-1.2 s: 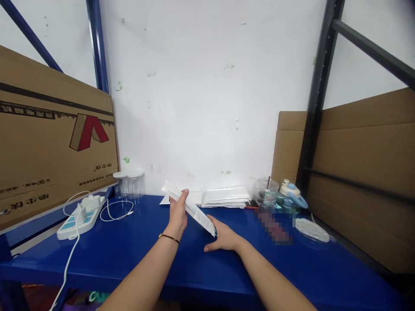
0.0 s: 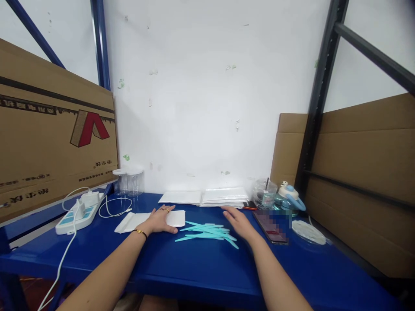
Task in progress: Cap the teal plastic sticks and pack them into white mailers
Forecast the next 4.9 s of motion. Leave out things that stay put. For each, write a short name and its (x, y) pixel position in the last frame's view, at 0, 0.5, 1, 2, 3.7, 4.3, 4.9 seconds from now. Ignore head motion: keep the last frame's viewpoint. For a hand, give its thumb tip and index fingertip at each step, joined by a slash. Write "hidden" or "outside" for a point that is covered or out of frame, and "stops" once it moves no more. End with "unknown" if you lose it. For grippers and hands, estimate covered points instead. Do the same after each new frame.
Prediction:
bunch of teal plastic sticks: (208, 232) (211, 234) (210, 234) (206, 235) (199, 244) stops
left hand: (177, 230)/(176, 208) (204, 236)/(203, 228) (204, 236)/(205, 229) (203, 246)/(199, 242) (190, 240)/(190, 242) (193, 240)/(193, 242) (199, 231)/(201, 230)
right hand: (225, 213)/(221, 209) (229, 241)/(232, 239) (228, 234)/(231, 235) (225, 233)/(223, 231) (229, 233)/(232, 236) (242, 241)/(245, 243) (249, 232)/(250, 236)

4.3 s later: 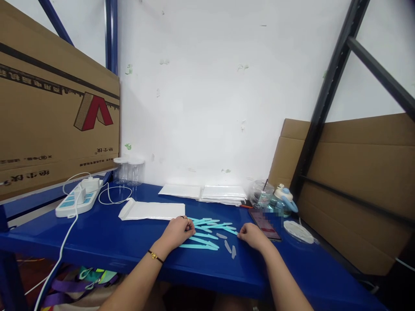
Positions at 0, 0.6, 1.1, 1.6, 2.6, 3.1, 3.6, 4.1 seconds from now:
left hand: (194, 231)/(193, 233) (201, 223)/(202, 222) (196, 226)/(194, 234) (197, 241)/(197, 236) (191, 238)/(193, 235) (193, 226)/(194, 218) (189, 230)/(190, 232) (197, 245)/(198, 234)
right hand: (239, 235)/(241, 237) (247, 227)/(248, 231) (230, 232)/(232, 237) (230, 224)/(229, 223) (213, 227)/(216, 229) (216, 228)/(217, 228) (227, 228)/(226, 230) (213, 231)/(215, 231)

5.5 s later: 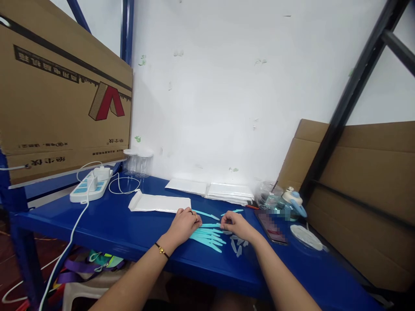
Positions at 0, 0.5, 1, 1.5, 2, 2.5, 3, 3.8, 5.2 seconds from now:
bunch of teal plastic sticks: (207, 235) (207, 235) (207, 235) (207, 235) (206, 234) (213, 227) (211, 218) stops
teal plastic stick: (233, 212) (233, 212) (233, 212) (233, 212) (230, 212) (237, 208) (220, 202) (213, 205) hidden
left hand: (202, 222)/(200, 227) (198, 223)/(201, 226) (198, 219)/(201, 214) (201, 221)/(198, 229) (199, 225)/(205, 217) (210, 230)/(212, 220) (208, 209)/(210, 195) (201, 206)/(201, 211) (204, 229)/(204, 229)
right hand: (221, 226)/(223, 227) (228, 222)/(229, 224) (217, 223)/(219, 223) (236, 231)/(238, 232) (242, 213)/(236, 209) (244, 215)/(243, 217) (230, 208)/(228, 209) (238, 210)/(236, 208) (239, 210)/(234, 212)

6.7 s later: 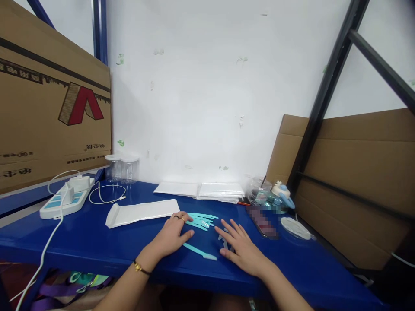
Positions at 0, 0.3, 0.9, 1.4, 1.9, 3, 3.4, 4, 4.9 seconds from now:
bunch of teal plastic sticks: (198, 221) (202, 221) (197, 233) stops
bunch of clear plastic caps: (226, 244) (227, 237) (227, 221) stops
left hand: (194, 231)/(195, 221) (204, 223)/(204, 212) (196, 230)/(195, 228) (195, 232)/(195, 233) (198, 235)/(197, 237) (191, 229)/(191, 231) (197, 235)/(195, 236) (200, 237)/(197, 238) (192, 229)/(191, 231)
right hand: (225, 250)/(218, 229) (226, 230)/(221, 219) (242, 226)/(240, 226) (232, 240)/(231, 239) (220, 240)/(218, 241) (246, 235)/(245, 235) (227, 242)/(225, 241) (215, 241)/(213, 241) (233, 234)/(235, 239)

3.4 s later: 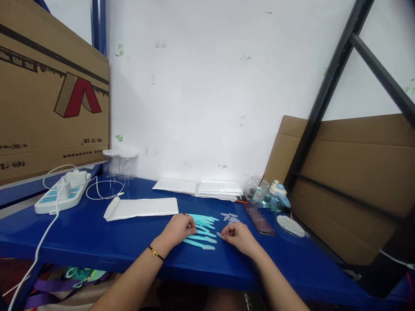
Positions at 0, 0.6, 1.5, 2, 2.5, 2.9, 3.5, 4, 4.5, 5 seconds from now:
left hand: (196, 231)/(193, 232) (199, 233)/(196, 234) (191, 226)/(190, 227) (193, 228)/(192, 229) (196, 229)/(194, 230) (192, 229)/(191, 230) (193, 225)/(192, 227) (194, 231)/(194, 235) (191, 223)/(192, 224) (191, 212)/(189, 218)
right hand: (225, 238)/(223, 237) (213, 237)/(212, 237) (231, 230)/(233, 235) (219, 235)/(219, 236) (214, 226)/(214, 229) (217, 233)/(217, 234) (213, 227)/(213, 229) (219, 228)/(217, 230) (216, 226)/(214, 229) (234, 225)/(229, 226)

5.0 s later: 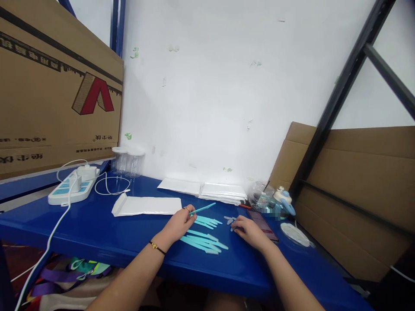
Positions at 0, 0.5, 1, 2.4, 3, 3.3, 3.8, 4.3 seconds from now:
left hand: (196, 214)/(194, 219) (198, 213)/(194, 222) (197, 215)/(194, 222) (200, 221)/(198, 227) (194, 223)/(194, 226) (194, 224)/(193, 226) (196, 221)/(194, 222) (195, 221)/(193, 222)
right hand: (238, 229)/(232, 230) (232, 221)/(233, 219) (225, 218)/(225, 217) (218, 229)/(218, 226) (243, 225)/(241, 223) (238, 227)/(237, 230) (225, 228)/(222, 230) (222, 227)/(220, 229)

